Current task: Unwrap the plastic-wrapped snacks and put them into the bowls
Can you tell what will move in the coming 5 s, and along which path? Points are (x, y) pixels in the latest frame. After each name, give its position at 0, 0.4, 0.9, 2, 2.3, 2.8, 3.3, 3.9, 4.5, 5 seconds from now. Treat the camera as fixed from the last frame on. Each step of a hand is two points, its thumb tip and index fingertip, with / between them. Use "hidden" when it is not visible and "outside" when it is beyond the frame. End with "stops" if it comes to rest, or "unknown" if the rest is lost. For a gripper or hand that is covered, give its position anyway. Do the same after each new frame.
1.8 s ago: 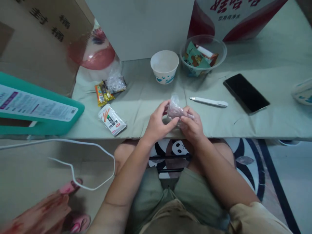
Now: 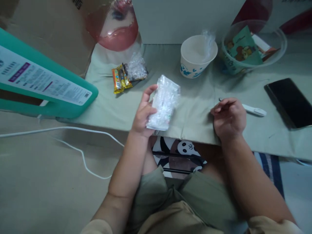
stack of white snack packets: (163, 104) (202, 105) (197, 98) (192, 95) (197, 101) (205, 110) (206, 109) (201, 111) (201, 106) (276, 68)
clear plastic wrap sheet: (165, 103) (203, 104) (197, 97) (192, 93) (196, 99) (196, 107) (199, 107) (192, 125) (196, 122) (202, 104)
white utility knife: (247, 108) (247, 108) (237, 105) (233, 109) (242, 108) stops
left hand: (160, 108)/(157, 89) (194, 116)/(193, 89) (188, 108)/(188, 95) (183, 105)/(173, 81) (177, 95)/(172, 82) (166, 90)/(164, 92) (167, 99)/(165, 96) (160, 107)/(153, 108) (171, 107)/(160, 115) (158, 95)/(154, 98)
right hand: (227, 105)/(221, 106) (202, 111)/(199, 105) (237, 109)/(237, 102) (234, 111)/(234, 107) (221, 116)/(228, 99) (219, 113)/(217, 107) (229, 121)/(225, 121) (208, 128)/(202, 116) (198, 117)/(195, 105) (273, 75)/(258, 77)

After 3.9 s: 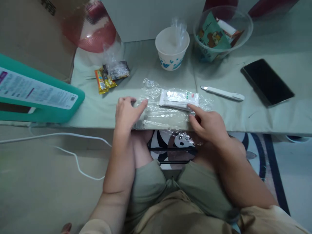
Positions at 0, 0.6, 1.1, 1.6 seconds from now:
stack of white snack packets: (179, 100) (177, 95) (224, 55) (225, 21)
clear plastic wrap sheet: (172, 114) (166, 109) (176, 95) (170, 97)
left hand: (144, 102)/(138, 104) (145, 98)/(140, 108) (137, 90)/(135, 94) (135, 86)/(133, 90)
right hand: (190, 116)/(186, 106) (179, 106)/(174, 95) (228, 56)/(219, 60) outside/(231, 10)

